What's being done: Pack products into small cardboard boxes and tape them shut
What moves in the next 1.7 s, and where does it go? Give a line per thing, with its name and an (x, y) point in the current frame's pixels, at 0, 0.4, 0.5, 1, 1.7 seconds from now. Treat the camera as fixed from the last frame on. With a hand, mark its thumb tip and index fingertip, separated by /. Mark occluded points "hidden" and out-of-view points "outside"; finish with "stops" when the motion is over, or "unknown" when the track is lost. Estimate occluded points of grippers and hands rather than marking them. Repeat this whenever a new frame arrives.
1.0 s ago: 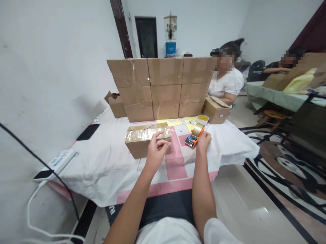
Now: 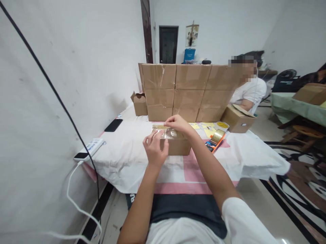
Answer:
strip of clear tape: (164, 129) (171, 126) (173, 125) (197, 118) (187, 123)
left hand: (165, 140)/(163, 132) (169, 143)/(170, 138) (169, 143)/(170, 138) (171, 143)/(169, 134) (169, 143)/(165, 133)
right hand: (163, 124)/(165, 128) (169, 128)/(171, 127) (172, 126)/(174, 125) (200, 118)/(201, 119) (188, 124)/(187, 124)

